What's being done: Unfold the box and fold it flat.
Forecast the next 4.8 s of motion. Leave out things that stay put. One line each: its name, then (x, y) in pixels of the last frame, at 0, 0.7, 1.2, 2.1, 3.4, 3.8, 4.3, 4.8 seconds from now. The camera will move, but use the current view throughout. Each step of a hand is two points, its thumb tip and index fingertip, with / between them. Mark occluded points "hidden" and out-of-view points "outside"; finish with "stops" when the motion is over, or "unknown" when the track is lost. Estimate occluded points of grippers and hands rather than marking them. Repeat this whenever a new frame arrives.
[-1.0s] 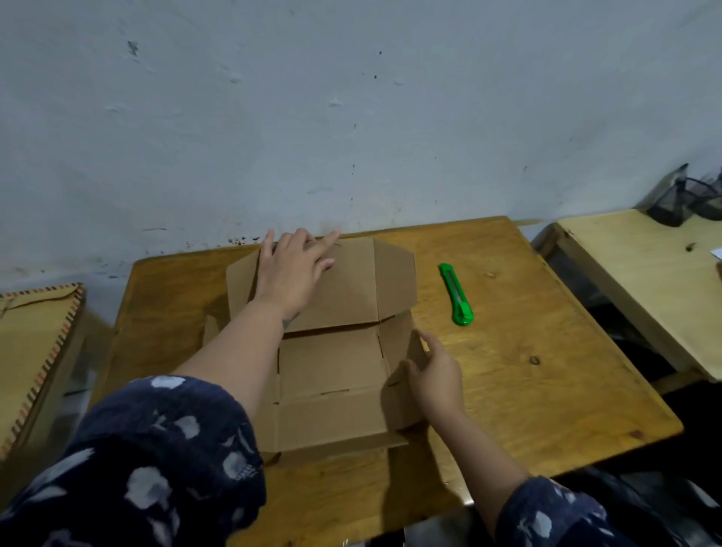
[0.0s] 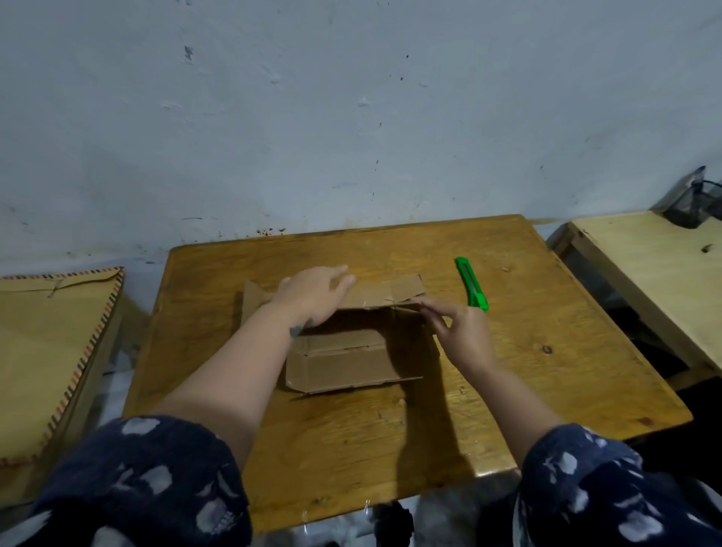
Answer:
brown cardboard box: (344, 333) (346, 315) (336, 309) (334, 307) (322, 310) (323, 310) (328, 308) (347, 300)
left hand: (353, 274)/(347, 270) (344, 325)/(340, 293) (309, 299)/(310, 286) (330, 329)/(309, 295) (276, 332)/(232, 314) (258, 315)/(254, 310) (270, 298)/(285, 316) (345, 295)/(339, 270)
right hand: (425, 312)/(419, 296) (426, 340)/(409, 312) (394, 331)/(405, 306) (406, 307)/(408, 289) (379, 324)/(369, 304) stops

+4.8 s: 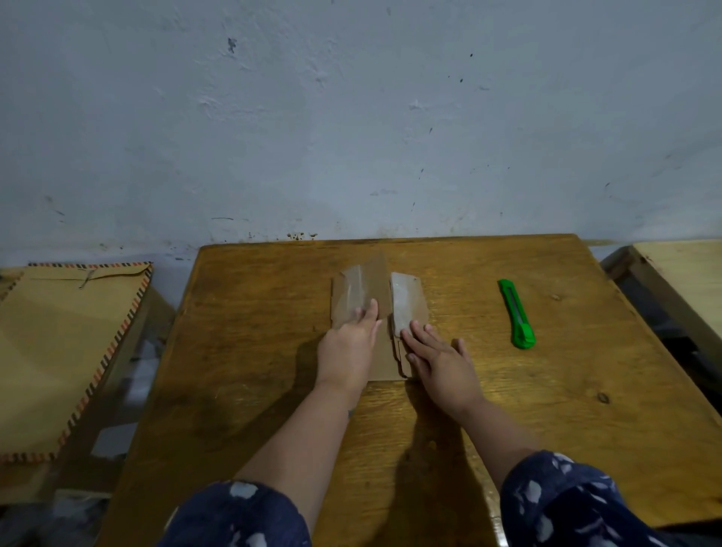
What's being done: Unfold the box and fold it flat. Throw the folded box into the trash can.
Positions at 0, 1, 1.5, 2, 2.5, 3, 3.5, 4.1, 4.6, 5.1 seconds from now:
brown cardboard box: (379, 321) (385, 326) (384, 325) (384, 327) (385, 326) (385, 336) (562, 386) outside outside outside
left hand: (377, 317)/(373, 289) (402, 337)/(387, 309) (390, 340)/(377, 329) (378, 304)/(371, 276) (381, 305)/(372, 277) (378, 310)/(351, 286) (567, 360)/(532, 305) outside outside outside
right hand: (413, 350)/(403, 324) (393, 294)/(394, 271) (390, 300)/(394, 275) (391, 301)/(394, 275) (391, 301)/(393, 275) (403, 304)/(401, 281) (599, 362)/(604, 322) outside outside outside

